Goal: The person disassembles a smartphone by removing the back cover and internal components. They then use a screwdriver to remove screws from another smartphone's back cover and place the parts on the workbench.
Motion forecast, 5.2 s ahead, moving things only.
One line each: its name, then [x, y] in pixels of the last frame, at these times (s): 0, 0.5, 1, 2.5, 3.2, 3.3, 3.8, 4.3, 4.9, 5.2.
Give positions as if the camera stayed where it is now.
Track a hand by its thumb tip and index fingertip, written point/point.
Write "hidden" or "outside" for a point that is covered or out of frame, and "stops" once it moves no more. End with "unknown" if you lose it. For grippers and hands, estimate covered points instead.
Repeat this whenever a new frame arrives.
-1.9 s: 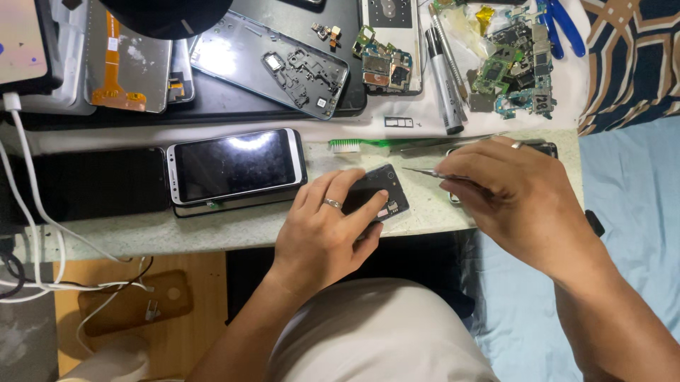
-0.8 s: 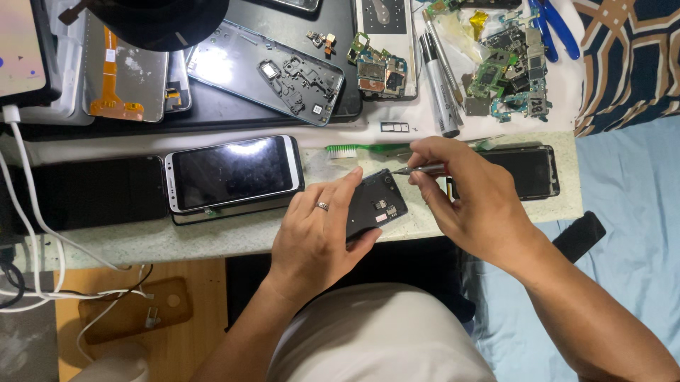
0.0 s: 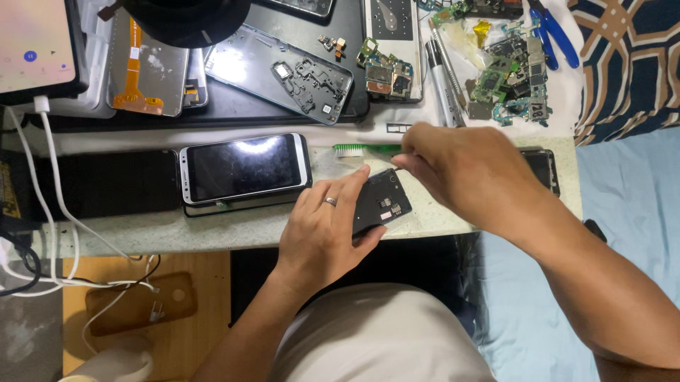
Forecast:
silver precision screwdriver with red cap: [419, 161] [419, 159] [420, 161] [404, 174] [415, 198] [415, 199] [415, 199] [414, 198] [406, 196] [409, 196]
right hand: [406, 164]/[420, 156] [405, 172]/[407, 150] [413, 178]/[406, 152] [391, 186]/[396, 167] [400, 208]/[404, 189] [401, 209]/[402, 192] [400, 212]/[399, 194] [401, 209]/[402, 193] [387, 202]/[389, 182] [402, 204]/[391, 182]

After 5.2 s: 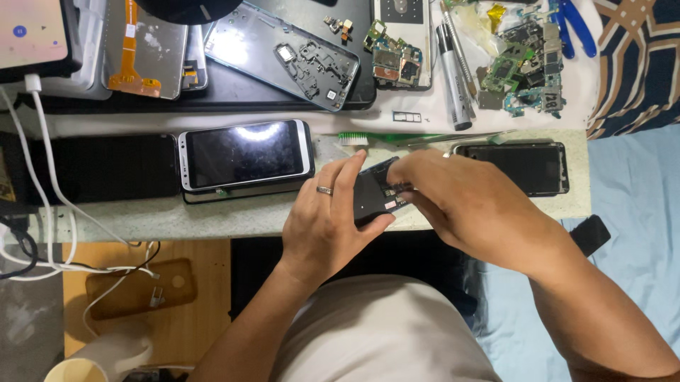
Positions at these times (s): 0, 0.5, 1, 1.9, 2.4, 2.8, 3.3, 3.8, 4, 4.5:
silver precision screwdriver with red cap: [414, 188] [410, 185] [412, 185] [428, 184] [438, 187] [445, 162] [445, 157] [445, 162] [447, 169] [449, 168]
left hand: [387, 219]/[358, 153] [387, 219]/[357, 154] [388, 219]/[359, 155] [378, 206]/[373, 183] [387, 201]/[380, 187] [355, 148]/[349, 153] [318, 91]/[299, 62] [372, 193]/[366, 175] [379, 192]/[374, 169] [389, 222]/[372, 168]
right hand: [407, 196]/[397, 172] [396, 201]/[399, 171] [397, 200]/[404, 170] [417, 195]/[420, 171] [427, 196]/[443, 173] [431, 169]/[447, 148] [429, 163]/[446, 143] [431, 167]/[448, 148] [432, 173]/[454, 154] [436, 171]/[456, 151]

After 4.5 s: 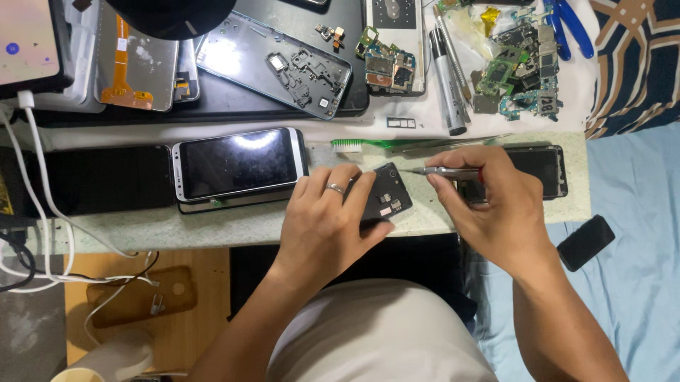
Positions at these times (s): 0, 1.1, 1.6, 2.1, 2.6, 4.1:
silver precision screwdriver with red cap: [446, 172] [443, 189] [442, 185] [450, 175] [445, 185] [442, 182]
right hand: [433, 176]/[453, 155] [428, 197]/[433, 185] [426, 192]/[433, 181] [425, 182]/[446, 165] [430, 197]/[423, 182] [424, 190]/[436, 168]

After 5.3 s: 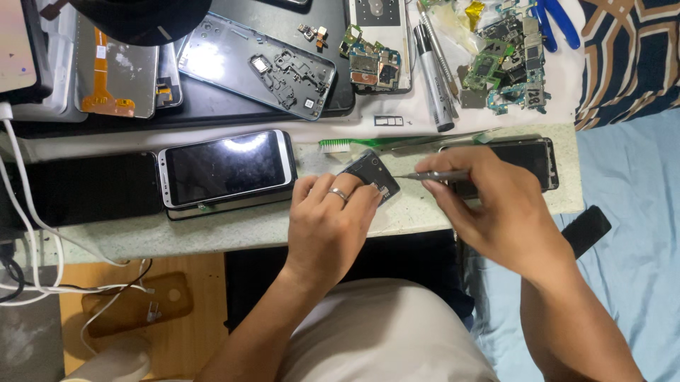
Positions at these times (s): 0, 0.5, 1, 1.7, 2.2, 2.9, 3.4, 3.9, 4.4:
silver precision screwdriver with red cap: [438, 175] [431, 168] [422, 175] [420, 169] [418, 164] [419, 154] [419, 164] stops
left hand: [377, 198]/[372, 195] [375, 201]/[370, 197] [375, 203]/[369, 199] [372, 204]/[369, 200] [372, 202]/[367, 202] [324, 124]/[313, 110] [369, 219]/[354, 190] stops
right hand: [428, 184]/[441, 161] [415, 179]/[421, 160] [409, 181]/[407, 166] [398, 179]/[406, 163] [393, 173]/[416, 164] [397, 164]/[414, 151] [401, 174]/[411, 161] [401, 176]/[409, 162] [398, 177]/[399, 159]

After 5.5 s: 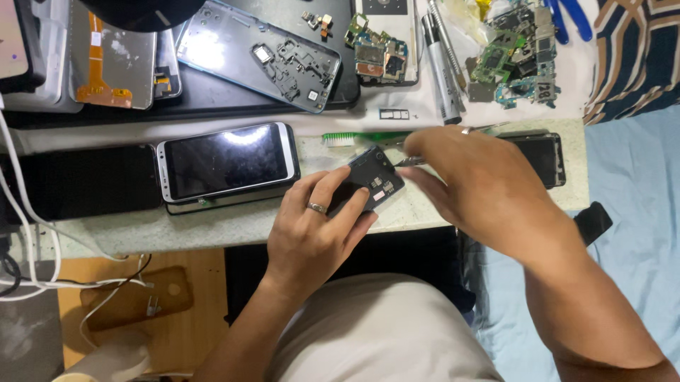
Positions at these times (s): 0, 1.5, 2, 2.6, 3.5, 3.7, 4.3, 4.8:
silver precision screwdriver with red cap: [422, 160] [433, 161] [440, 162] [444, 188] [434, 194] [434, 196] [436, 197] [430, 199]
left hand: [369, 215]/[362, 192] [388, 199]/[374, 173] [388, 208]/[368, 174] [376, 190]/[373, 188] [357, 228]/[348, 205] stops
right hand: [406, 174]/[417, 155] [416, 170]/[424, 149] [426, 172]/[436, 150] [429, 193]/[449, 174] [424, 201]/[436, 183] [423, 203]/[433, 188] [422, 205]/[431, 189] [400, 205]/[420, 200]

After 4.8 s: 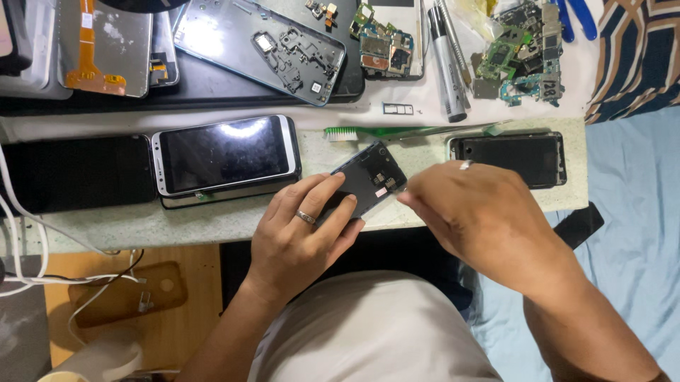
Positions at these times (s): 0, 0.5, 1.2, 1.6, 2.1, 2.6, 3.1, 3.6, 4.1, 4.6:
left hand: [357, 219]/[349, 199] [356, 222]/[350, 202] [352, 220]/[345, 199] [351, 220]/[346, 200] [347, 222]/[366, 195] [355, 226]/[374, 194] [361, 217]/[372, 194] [381, 204]/[378, 188] [295, 61]/[277, 71] [364, 209]/[355, 189]
right hand: [400, 199]/[421, 194] [413, 211]/[407, 200] [400, 199]/[414, 171] [407, 199]/[412, 184] [401, 194]/[416, 178] [405, 196]/[406, 177] [413, 197]/[413, 180] [419, 199]/[433, 182] [421, 197]/[435, 183] [410, 201]/[423, 188]

